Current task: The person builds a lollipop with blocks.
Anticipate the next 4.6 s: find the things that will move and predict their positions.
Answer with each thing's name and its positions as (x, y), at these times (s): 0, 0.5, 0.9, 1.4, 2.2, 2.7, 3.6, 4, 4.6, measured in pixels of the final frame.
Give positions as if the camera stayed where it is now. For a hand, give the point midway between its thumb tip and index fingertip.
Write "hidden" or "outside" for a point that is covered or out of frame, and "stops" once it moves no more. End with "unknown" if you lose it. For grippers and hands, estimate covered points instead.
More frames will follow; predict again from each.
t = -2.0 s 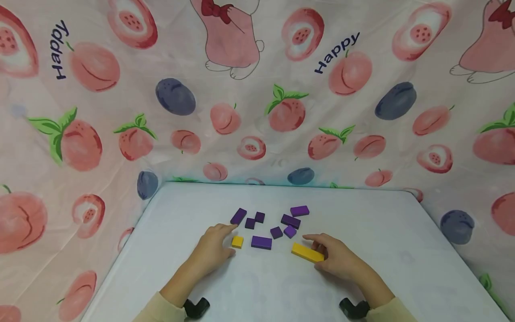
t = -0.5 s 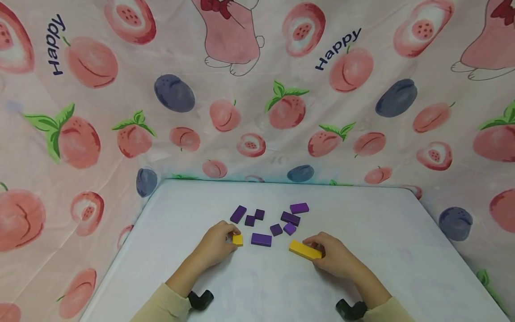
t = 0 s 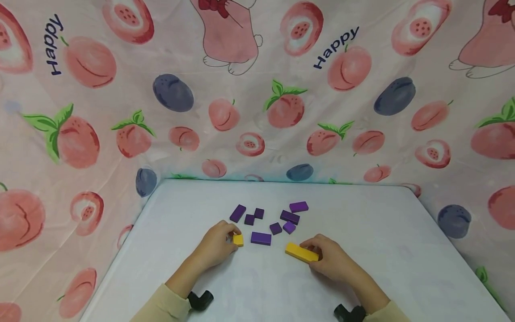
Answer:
small yellow square block: (238, 240) (243, 244) (248, 248) (250, 249) (250, 249) (250, 250) (252, 249) (254, 250) (259, 251)
long yellow block: (302, 253) (295, 258) (291, 262) (283, 266) (280, 266) (281, 268) (281, 269) (280, 270) (276, 273)
left hand: (241, 241) (245, 244) (251, 249) (253, 251) (254, 251) (252, 251) (252, 251) (255, 251) (260, 252)
right hand: (305, 255) (299, 261) (294, 266) (289, 269) (281, 269) (281, 267) (280, 269) (280, 270) (276, 275)

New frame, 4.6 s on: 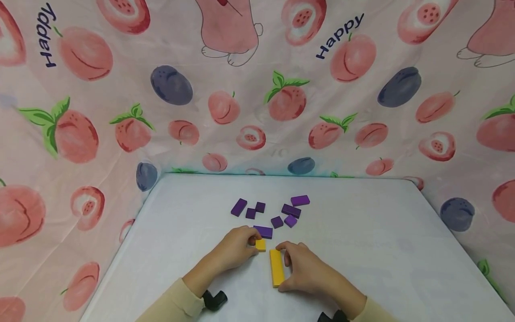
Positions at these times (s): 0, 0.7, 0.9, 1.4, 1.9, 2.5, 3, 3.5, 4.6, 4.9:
left hand: (261, 246) (264, 247) (263, 246) (264, 246) (266, 245) (268, 244) (268, 244) (261, 238) (259, 231) (259, 231)

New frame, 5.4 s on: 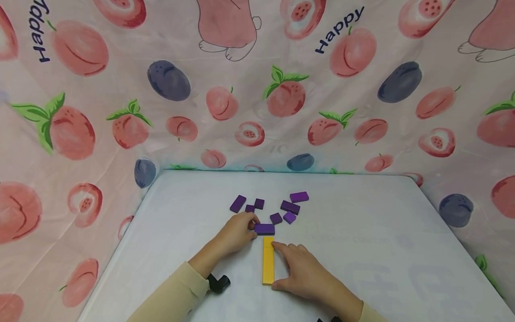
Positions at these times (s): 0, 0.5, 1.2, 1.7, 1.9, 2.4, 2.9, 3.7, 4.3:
left hand: (260, 229) (263, 231) (263, 233) (263, 231) (264, 232) (268, 243) stops

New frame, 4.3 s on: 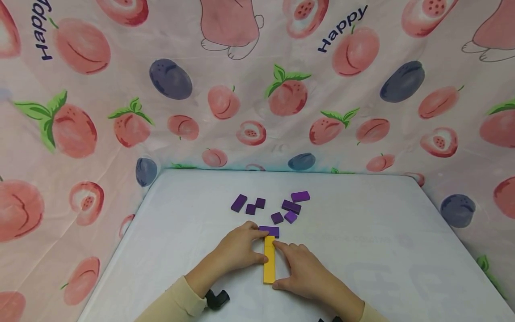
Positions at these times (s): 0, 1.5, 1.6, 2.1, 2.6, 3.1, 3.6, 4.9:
right hand: (273, 264) (282, 234) (282, 232) (282, 222) (282, 217) (281, 214) (279, 213) (281, 218)

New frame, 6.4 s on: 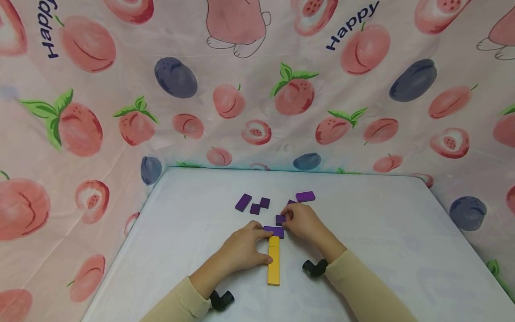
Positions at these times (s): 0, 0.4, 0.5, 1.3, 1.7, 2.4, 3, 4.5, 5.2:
right hand: (283, 220) (283, 218) (283, 219) (282, 220) (282, 220) (286, 218) (293, 212) (303, 204) (298, 204)

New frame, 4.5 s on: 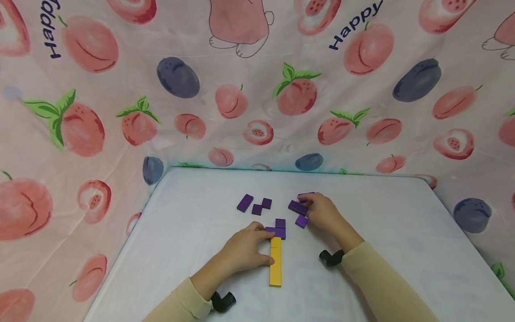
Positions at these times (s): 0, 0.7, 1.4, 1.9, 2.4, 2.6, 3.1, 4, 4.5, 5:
dark purple rectangular block: (299, 207) (298, 208) (297, 208) (299, 207) (300, 203) (299, 202) (293, 206) (288, 213) (290, 215) (291, 218)
right hand: (305, 205) (300, 204) (299, 206) (300, 206) (303, 202) (302, 203) (296, 207) (291, 214) (293, 217) (294, 219)

